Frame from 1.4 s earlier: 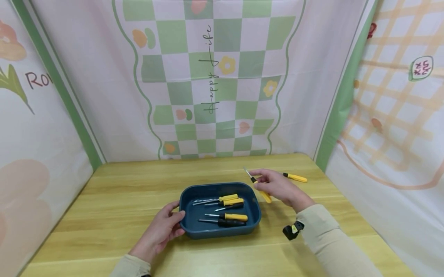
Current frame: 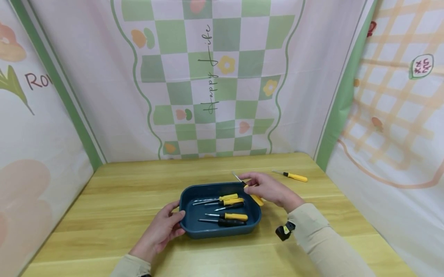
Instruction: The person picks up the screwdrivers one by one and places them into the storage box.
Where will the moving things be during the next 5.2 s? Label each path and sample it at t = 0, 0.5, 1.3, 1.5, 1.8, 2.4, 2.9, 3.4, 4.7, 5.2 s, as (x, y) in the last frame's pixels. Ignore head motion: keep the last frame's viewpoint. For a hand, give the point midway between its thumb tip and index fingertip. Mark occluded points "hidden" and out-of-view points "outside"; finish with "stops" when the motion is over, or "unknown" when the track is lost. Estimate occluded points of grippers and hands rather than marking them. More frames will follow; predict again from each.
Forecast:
yellow and black screwdriver: (250, 192) (246, 192) (241, 194) (239, 195) (237, 196) (234, 199) (232, 200) (234, 209) stops
right hand: (251, 183) (247, 184) (240, 187) (239, 188) (238, 190) (234, 195) (234, 196) (235, 193) (238, 188) (246, 178)

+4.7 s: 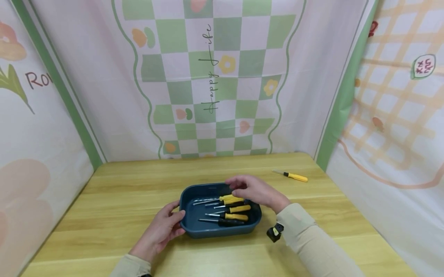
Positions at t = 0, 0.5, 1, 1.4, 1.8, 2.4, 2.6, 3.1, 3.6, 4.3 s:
right hand: (238, 188) (246, 178) (256, 173) (262, 171) (266, 170) (272, 169) (275, 169) (285, 170) (295, 173) (296, 175)

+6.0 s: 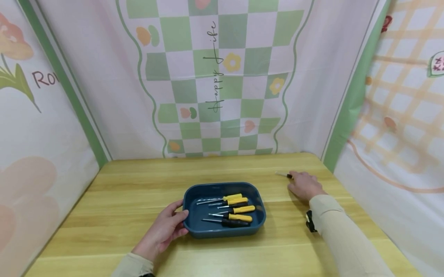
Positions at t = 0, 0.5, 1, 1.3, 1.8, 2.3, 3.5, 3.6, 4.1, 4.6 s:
yellow and black screwdriver: (293, 178) (295, 183) (295, 187) (293, 186) (287, 183) (281, 181) (268, 179) (267, 179) (260, 179) (254, 181)
right hand: (299, 178) (299, 182) (300, 187) (297, 186) (291, 181) (285, 178) (271, 173) (270, 173) (262, 174) (257, 176)

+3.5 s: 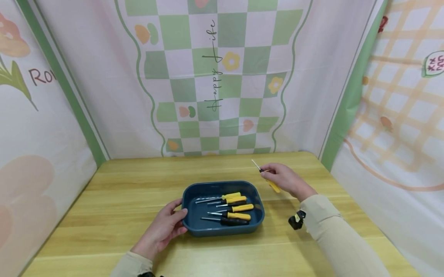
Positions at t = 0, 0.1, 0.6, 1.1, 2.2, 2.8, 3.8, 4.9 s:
yellow and black screwdriver: (267, 177) (266, 177) (259, 177) (254, 180) (244, 191) (240, 197) (237, 206) (231, 223)
right hand: (270, 172) (268, 172) (261, 173) (256, 175) (244, 186) (241, 192) (237, 202) unknown

